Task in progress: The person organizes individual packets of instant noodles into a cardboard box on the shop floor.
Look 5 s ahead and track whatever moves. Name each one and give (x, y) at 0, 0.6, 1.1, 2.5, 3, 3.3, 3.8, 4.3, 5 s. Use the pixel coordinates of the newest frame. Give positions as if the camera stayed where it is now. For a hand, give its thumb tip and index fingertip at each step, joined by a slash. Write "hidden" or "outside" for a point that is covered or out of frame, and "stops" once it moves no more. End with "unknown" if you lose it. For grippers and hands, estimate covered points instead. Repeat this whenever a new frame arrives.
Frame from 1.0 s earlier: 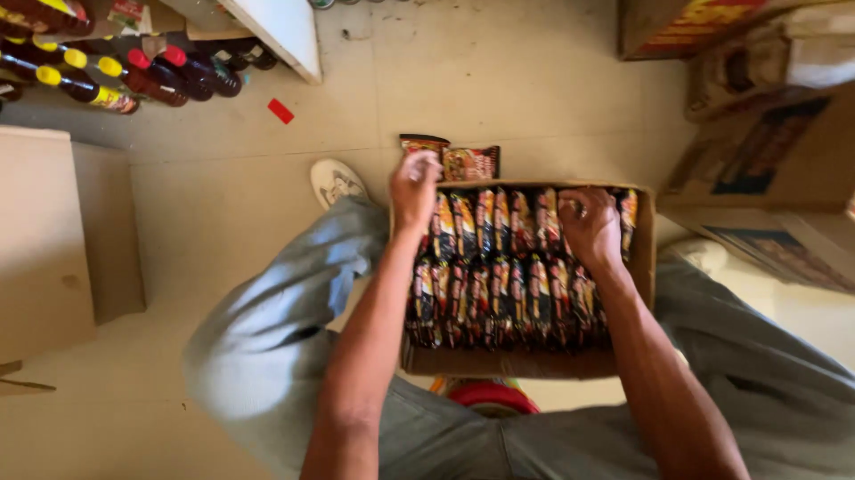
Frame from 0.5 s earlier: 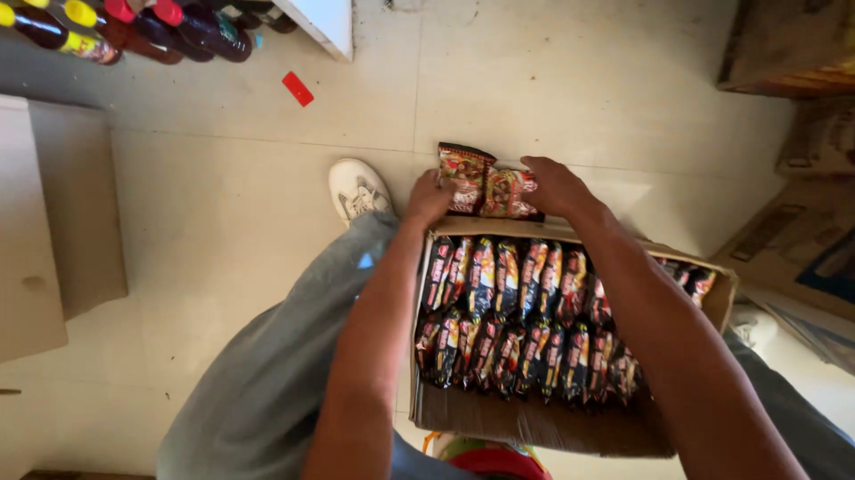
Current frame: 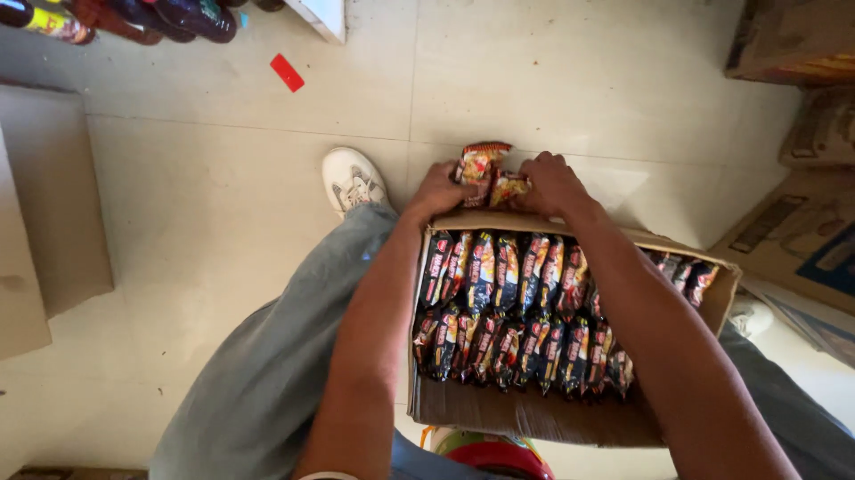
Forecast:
red and black noodle packet: (480, 171) (593, 164) (600, 236) (591, 229) (717, 334) (742, 341) (705, 324) (684, 295) (662, 264)
red and black noodle packet: (510, 191) (683, 222) (754, 318) (700, 334) hidden hidden hidden hidden hidden
left hand: (480, 190)/(471, 173) (599, 189)/(590, 161) (581, 266)/(563, 222) (594, 219)/(560, 194) (691, 312)/(679, 262) (663, 369)/(684, 343) (650, 353)/(669, 328) (646, 352)/(674, 322) (576, 322)/(583, 305)
right hand: (523, 205)/(528, 181) (696, 250)/(712, 213) (757, 317)/(787, 288) (752, 311)/(739, 296) (725, 360)/(731, 336) (742, 362)/(766, 348) (707, 336)/(725, 325) (672, 304)/(680, 297) (678, 274)/(690, 271)

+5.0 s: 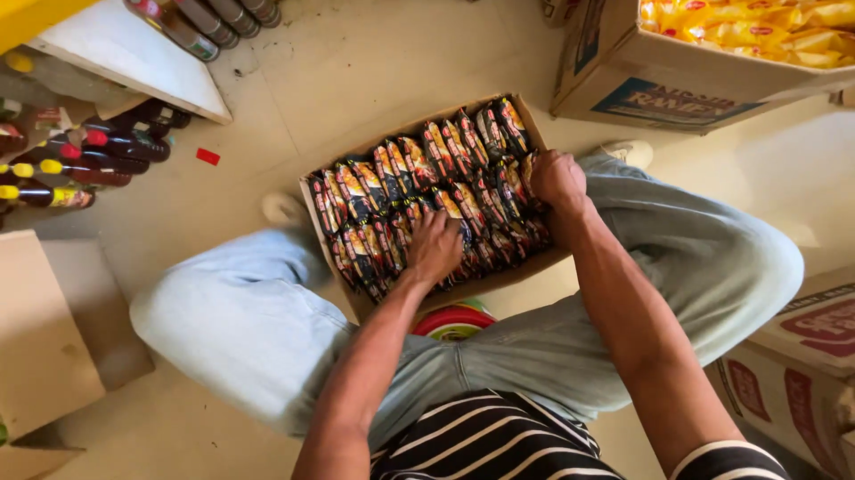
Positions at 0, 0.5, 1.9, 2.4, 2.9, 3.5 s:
cardboard box of dark noodle packets: (434, 209) (434, 209) (434, 209) (430, 231) (441, 252) (344, 142)
red and black noodle packet: (530, 175) (534, 186) (534, 197) hidden hidden hidden
left hand: (457, 237)/(457, 223) (498, 263)/(507, 228) (521, 220)/(516, 232) (523, 279)/(504, 276) (480, 333)/(478, 327) (377, 201)/(375, 206)
right hand: (547, 175)/(553, 168) (528, 206)/(536, 202) (534, 208)/(535, 203) (547, 202)/(550, 187) (557, 213)/(567, 224) (524, 138)/(520, 143)

